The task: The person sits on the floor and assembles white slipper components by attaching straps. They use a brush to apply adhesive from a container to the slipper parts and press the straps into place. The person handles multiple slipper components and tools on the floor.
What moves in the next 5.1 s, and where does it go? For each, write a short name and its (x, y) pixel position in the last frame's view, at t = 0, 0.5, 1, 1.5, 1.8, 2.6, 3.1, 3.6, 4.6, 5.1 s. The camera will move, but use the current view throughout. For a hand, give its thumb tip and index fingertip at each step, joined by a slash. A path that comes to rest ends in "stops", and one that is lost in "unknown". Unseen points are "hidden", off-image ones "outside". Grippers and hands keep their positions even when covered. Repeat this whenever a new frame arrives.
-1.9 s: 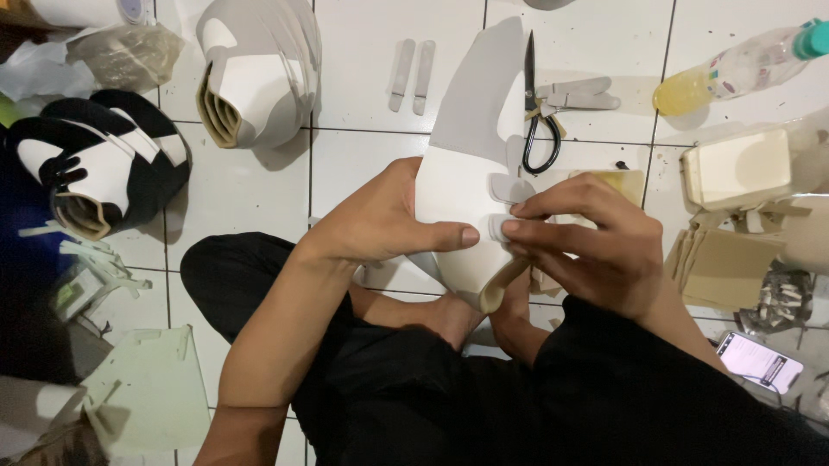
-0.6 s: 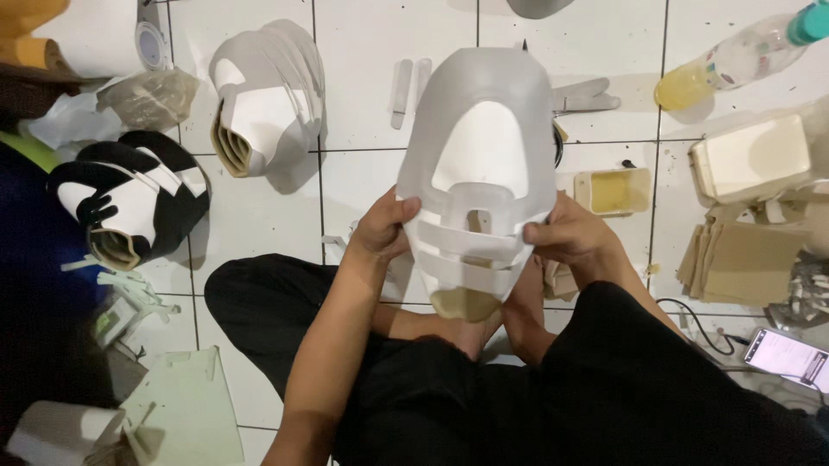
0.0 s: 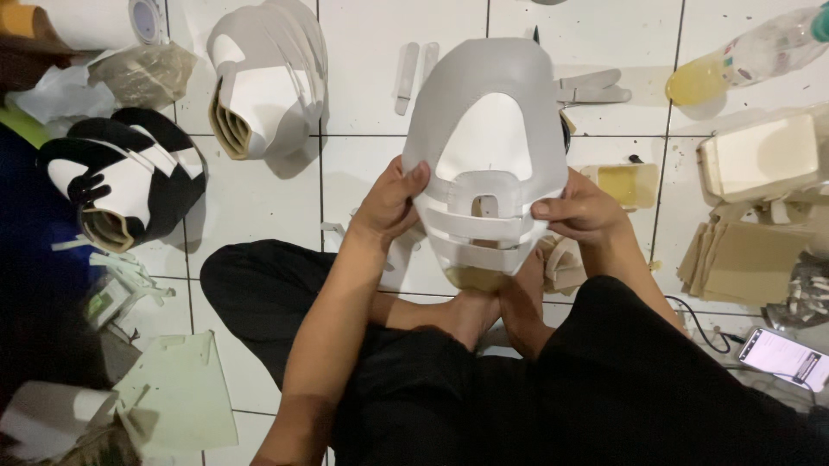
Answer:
white and grey shoe upper: (484, 166) (484, 157) (488, 162) (474, 170) (457, 172) (388, 184) (426, 211) (275, 279) outside (98, 187)
left hand: (430, 170)/(453, 154) (456, 223)/(462, 161) (438, 166)/(465, 163) (415, 149)/(459, 147) (411, 157)/(453, 157) (377, 207)/(398, 187) (365, 284)/(331, 307) (256, 256)/(262, 232) (15, 301)/outside (144, 227)/(116, 210)
right hand: (536, 221)/(514, 188) (538, 209)/(521, 173) (564, 160)/(516, 163) (498, 216)/(510, 166) (482, 184)/(490, 171) (403, 149)/(399, 133) (434, 172)/(441, 183) (375, 254)/(364, 232) (407, 289)/(400, 283) (415, 298)/(405, 276)

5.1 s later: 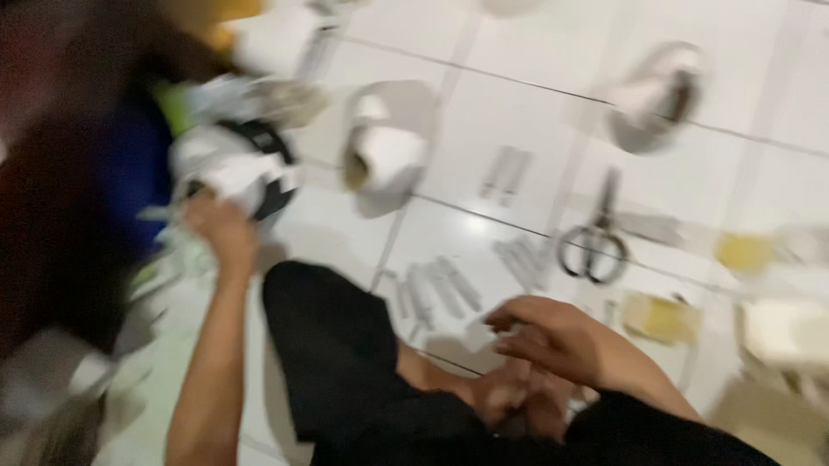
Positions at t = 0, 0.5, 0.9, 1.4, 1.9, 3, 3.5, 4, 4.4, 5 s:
white and grey shoe upper: (657, 93) (657, 93) (679, 87) (642, 129) (628, 130) (628, 130) (637, 131) (636, 151) (596, 228) (521, 203)
grey strap: (496, 171) (496, 171) (496, 171) (504, 163) (578, 181) (653, 291) (677, 290) (718, 303) (636, 300) (617, 330)
left hand: (237, 215)/(222, 194) (283, 253)/(250, 252) (450, 254)/(451, 232) (492, 186)/(485, 176) (568, 209)/(549, 183) (646, 283)/(657, 281) (660, 200)/(645, 168) (611, 188)/(617, 184) (552, 270)/(553, 269) (497, 182)/(524, 169)
right hand: (501, 355)/(490, 334) (635, 166)/(663, 142) (677, 111)/(680, 105) (645, 173)/(645, 164) (636, 176)/(599, 177) (676, 266)/(635, 282) (664, 305)/(654, 285) (727, 276)/(702, 283) (641, 274)/(625, 280) (620, 291)/(608, 290)

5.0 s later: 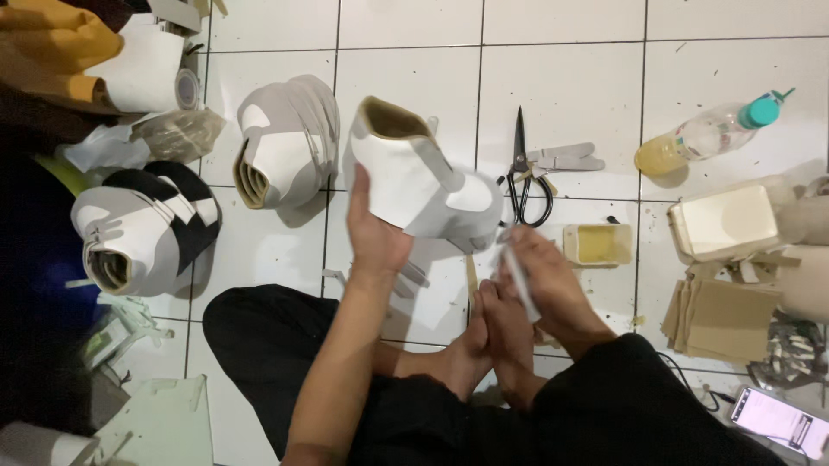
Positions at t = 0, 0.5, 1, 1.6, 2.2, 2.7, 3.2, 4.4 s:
white and grey shoe upper: (417, 177) (462, 224) (458, 227) (467, 244) (461, 243) (448, 232) (450, 230) (489, 182)
grey strap: (519, 281) (600, 217) (568, 259) (570, 265) (564, 266) (550, 258) (531, 251) (498, 243)
left hand: (357, 170)/(388, 147) (441, 211)/(454, 190) (444, 232)/(457, 212) (465, 258)/(481, 246) (501, 290)/(483, 246) (505, 276)/(477, 238) (464, 270)/(441, 213) (472, 256)/(463, 216)
right hand: (511, 242)/(503, 244) (628, 209)/(610, 196) (553, 273)/(584, 247) (558, 277)/(582, 263) (555, 277)/(579, 269) (542, 268)/(564, 256) (563, 247)/(549, 251) (509, 254)/(505, 243)

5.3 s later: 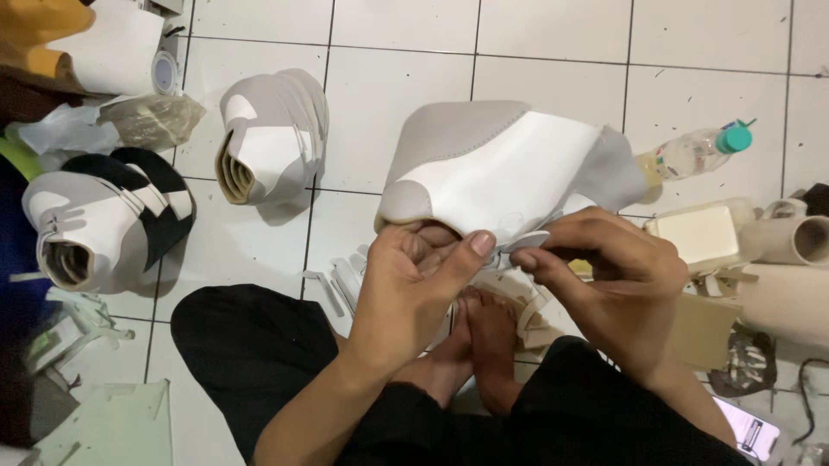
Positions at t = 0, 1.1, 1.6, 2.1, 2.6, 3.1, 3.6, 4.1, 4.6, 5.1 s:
white and grey shoe upper: (503, 175) (522, 227) (512, 236) (530, 224) (532, 226) (531, 225) (522, 218) (515, 228) (501, 239) (461, 265)
grey strap: (518, 242) (500, 251) (496, 258) (509, 262) (515, 264) (512, 261) (488, 243) (480, 245) (486, 235) (478, 246)
left hand: (490, 243)/(495, 235) (499, 219)/(486, 225) (483, 222)/(514, 202) (495, 277)/(531, 194) (497, 281)/(531, 204) (503, 287)/(528, 201) (487, 260)/(490, 178) (490, 254)/(496, 190) (474, 236)/(424, 128) (409, 220)/(438, 217)
right hand: (517, 256)/(538, 254) (517, 263)/(533, 254) (520, 264)/(544, 275) (527, 273)/(549, 278) (531, 276)/(553, 281) (524, 270)/(549, 273) (570, 276)/(649, 210) (503, 245)/(545, 147) (541, 237)/(537, 149) (544, 247)/(510, 218)

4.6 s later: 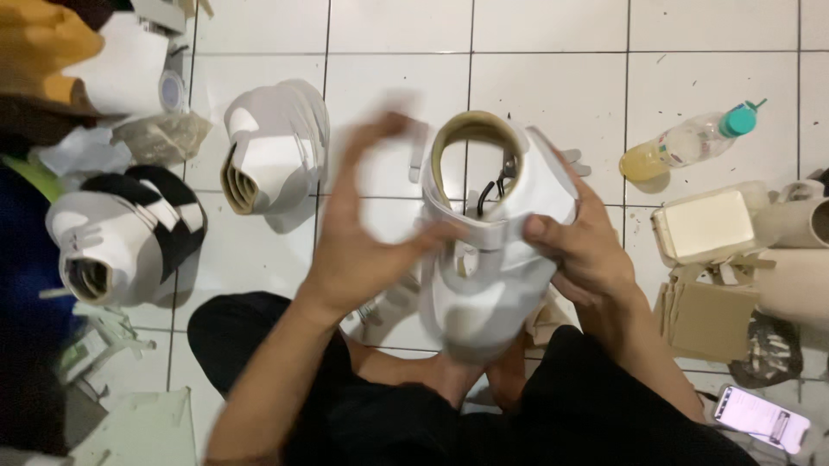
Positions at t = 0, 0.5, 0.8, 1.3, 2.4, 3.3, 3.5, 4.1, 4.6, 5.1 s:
white and grey shoe upper: (495, 236) (459, 264) (454, 249) (435, 251) (321, 237) (345, 228) (360, 240) (407, 237) (409, 250) (419, 244)
grey strap: (479, 233) (474, 244) (484, 240) (478, 251) (355, 272) (380, 281) (386, 288) (436, 308) (438, 323) (450, 318)
grey strap: (418, 153) (418, 153) (418, 153) (418, 153) (418, 153) (437, 238) (442, 263) (446, 290) (427, 289) (424, 287)
left hand: (459, 235)/(406, 131) (403, 222)/(433, 217) (439, 240)/(437, 209) (445, 252)/(437, 220) (281, 234)/(291, 220) (340, 252)/(351, 223) (346, 252)/(358, 228) (396, 290)/(418, 277) (410, 281)/(403, 301) (411, 273)/(420, 286)
right hand: (530, 232)/(528, 144) (542, 242)/(508, 214) (528, 219)/(509, 207) (456, 257)/(479, 262) (464, 208)/(461, 195) (445, 209)/(441, 218) (462, 247)/(444, 246) (488, 274)/(450, 265) (463, 304)/(466, 288) (452, 295)/(454, 282)

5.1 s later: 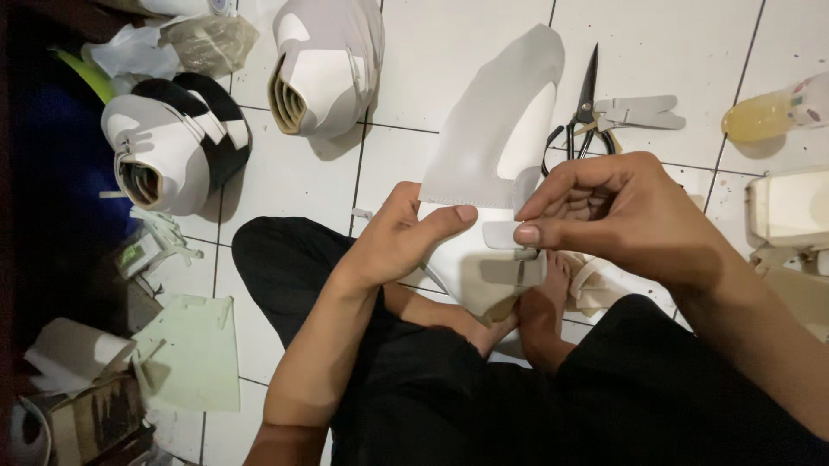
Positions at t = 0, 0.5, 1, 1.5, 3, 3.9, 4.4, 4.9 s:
white and grey shoe upper: (486, 184) (484, 184) (481, 191) (475, 187) (455, 195) (483, 230) (497, 208) (494, 227)
grey strap: (510, 272) (511, 274) (510, 276) (508, 276) (553, 287) (544, 186) (562, 176) (568, 191)
grey strap: (510, 234) (510, 234) (511, 234) (532, 228) (568, 226) (544, 246) (541, 225) (539, 240)
left hand: (473, 217)/(479, 233) (473, 221)/(480, 225) (496, 239)/(496, 222) (487, 231)/(484, 206) (368, 232)/(424, 228) (475, 192)/(490, 210) (491, 218)/(509, 183) (491, 229)/(514, 210)
right hand: (519, 247)/(522, 233) (513, 243)/(519, 231) (519, 248)/(521, 233) (513, 247)/(524, 233) (566, 237)/(560, 223) (561, 256)/(541, 239) (552, 245)/(559, 226) (556, 269)/(549, 250)

